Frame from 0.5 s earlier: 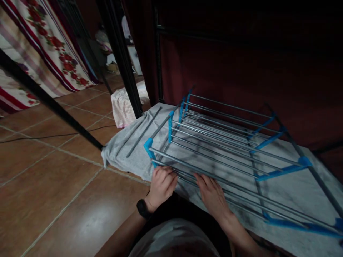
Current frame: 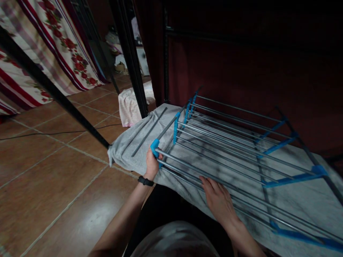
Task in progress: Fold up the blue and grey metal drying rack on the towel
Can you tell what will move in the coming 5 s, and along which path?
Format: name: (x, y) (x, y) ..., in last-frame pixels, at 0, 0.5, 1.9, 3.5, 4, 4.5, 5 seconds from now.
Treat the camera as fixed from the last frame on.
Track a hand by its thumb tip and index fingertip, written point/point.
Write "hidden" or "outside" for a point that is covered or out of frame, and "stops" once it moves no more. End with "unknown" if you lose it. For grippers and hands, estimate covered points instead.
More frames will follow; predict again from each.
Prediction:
blue and grey metal drying rack: (225, 156) (225, 156) (226, 156) (224, 151) (221, 148) (213, 147) (223, 150)
right hand: (206, 187)/(199, 179) (198, 182)/(193, 174) (198, 181)/(193, 172) (218, 198)/(209, 188) (216, 189)/(211, 180) (230, 171)/(226, 171) (212, 162)/(205, 157)

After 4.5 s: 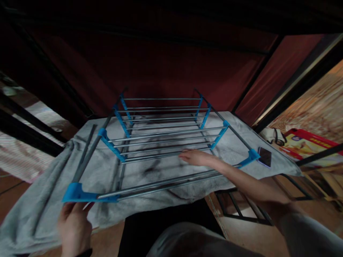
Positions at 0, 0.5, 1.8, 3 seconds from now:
blue and grey metal drying rack: (163, 145) (174, 143) (171, 140) (172, 138)
left hand: (88, 196)/(83, 198) (102, 205)/(102, 206) (106, 130)/(108, 134) (105, 129)/(113, 135)
right hand: (183, 159)/(180, 161) (170, 159)/(163, 157) (146, 141)/(147, 142) (143, 139)/(145, 139)

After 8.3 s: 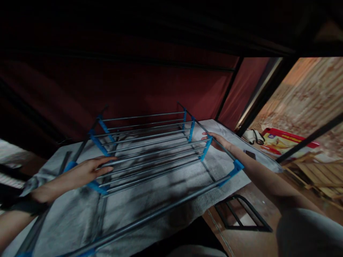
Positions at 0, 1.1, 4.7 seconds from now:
blue and grey metal drying rack: (150, 161) (157, 164) (153, 168)
left hand: (115, 165)/(114, 157) (54, 180)/(63, 178) unknown
right hand: (209, 134)/(205, 135) (206, 138)/(202, 136) (139, 248)/(137, 246)

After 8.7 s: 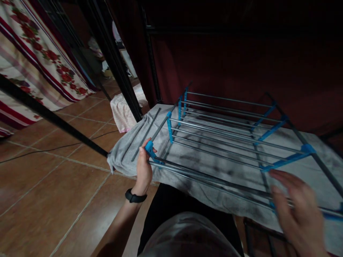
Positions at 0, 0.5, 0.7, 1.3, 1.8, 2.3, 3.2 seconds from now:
left hand: (140, 148)/(150, 141) (142, 141)/(152, 141) (144, 138)/(153, 139) (141, 138)/(154, 143) (142, 138)/(154, 143) (137, 148)/(139, 148) (138, 159)/(134, 163)

